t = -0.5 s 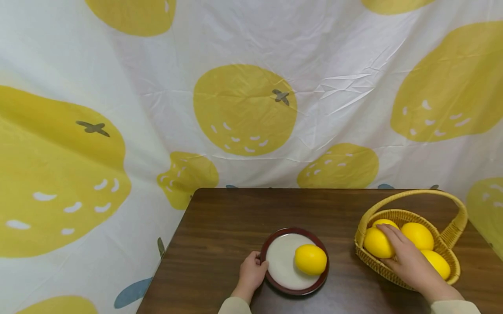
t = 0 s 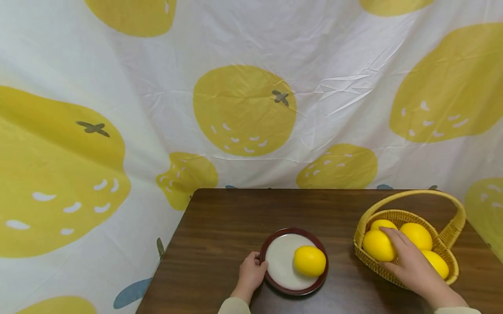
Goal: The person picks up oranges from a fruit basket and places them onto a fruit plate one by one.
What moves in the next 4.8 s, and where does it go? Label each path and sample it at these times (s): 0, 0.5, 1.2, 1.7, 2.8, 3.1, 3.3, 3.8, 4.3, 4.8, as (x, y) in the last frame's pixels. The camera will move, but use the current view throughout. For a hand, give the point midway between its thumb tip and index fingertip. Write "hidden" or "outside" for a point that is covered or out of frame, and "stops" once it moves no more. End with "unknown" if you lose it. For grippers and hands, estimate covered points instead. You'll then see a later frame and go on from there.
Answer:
yellow citrus fruit: (379, 245) (379, 247) (378, 250) (372, 252) (351, 258) (345, 261) (341, 264) (340, 267) (336, 272) (329, 278)
right hand: (366, 239) (364, 241) (361, 242) (355, 243) (336, 249) (330, 252) (326, 255) (325, 256) (322, 263) (316, 267)

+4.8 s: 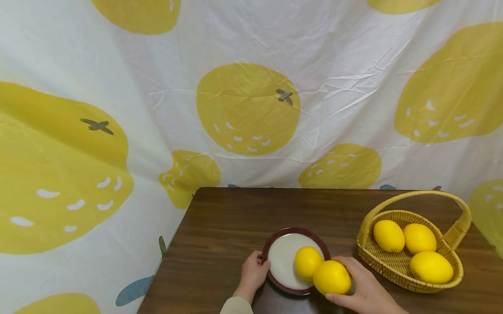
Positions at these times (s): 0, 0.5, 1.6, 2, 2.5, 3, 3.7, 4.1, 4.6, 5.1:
yellow citrus fruit: (332, 278) (324, 281) (319, 275) (317, 273) (317, 270) stops
yellow citrus fruit: (309, 263) (308, 263) (304, 252) (305, 249) (305, 245) stops
right hand: (319, 267) (312, 270) (306, 265) (305, 262) stops

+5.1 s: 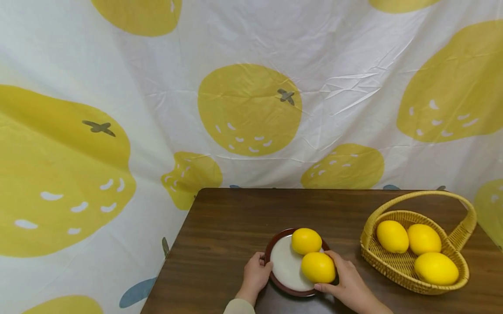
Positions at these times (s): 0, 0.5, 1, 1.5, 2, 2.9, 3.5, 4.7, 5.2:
right hand: (310, 259) (312, 257) (315, 256) (317, 253) (321, 250) (328, 248) (336, 247) (356, 245) (364, 243)

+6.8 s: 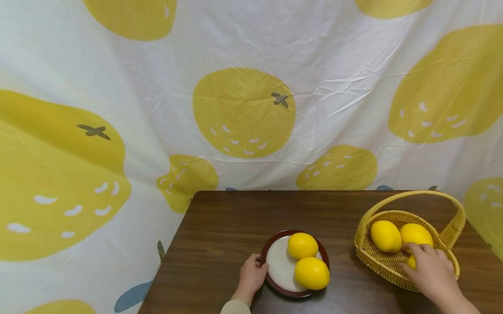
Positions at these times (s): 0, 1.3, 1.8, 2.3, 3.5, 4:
yellow citrus fruit: (428, 267) (427, 265) (427, 265) (426, 264) (412, 258) (402, 256)
right hand: (387, 248) (395, 250) (394, 250) (395, 251) (388, 241) (380, 238)

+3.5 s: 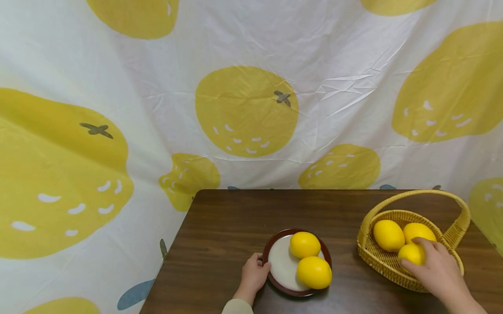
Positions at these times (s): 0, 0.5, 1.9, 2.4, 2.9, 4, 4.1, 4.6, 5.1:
yellow citrus fruit: (416, 258) (406, 256) (383, 254) (376, 253) (369, 254) (357, 257) (355, 257) (348, 258) (342, 258)
right hand: (392, 241) (383, 238) (362, 237) (357, 235) (351, 234) (337, 240) (335, 240) (329, 241) (323, 242)

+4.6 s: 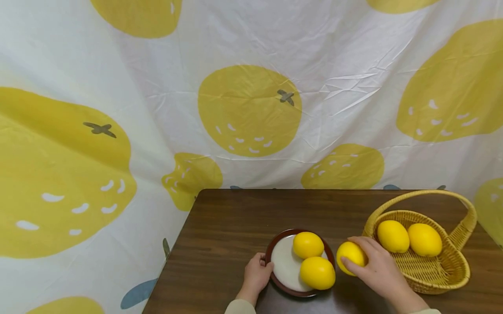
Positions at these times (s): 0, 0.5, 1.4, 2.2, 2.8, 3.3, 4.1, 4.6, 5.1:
yellow citrus fruit: (317, 273) (317, 273) (317, 273) (313, 277) (309, 279) (306, 279) (295, 277) (290, 275) (288, 274)
yellow citrus fruit: (352, 258) (346, 258) (339, 257) (339, 260) (335, 262) (332, 262) (325, 269) (321, 271) (318, 271)
yellow citrus fruit: (308, 245) (308, 245) (308, 245) (305, 249) (306, 249) (305, 250) (301, 250) stops
right hand: (333, 241) (326, 242) (320, 242) (320, 244) (317, 246) (314, 246) (307, 252) (303, 254) (301, 256)

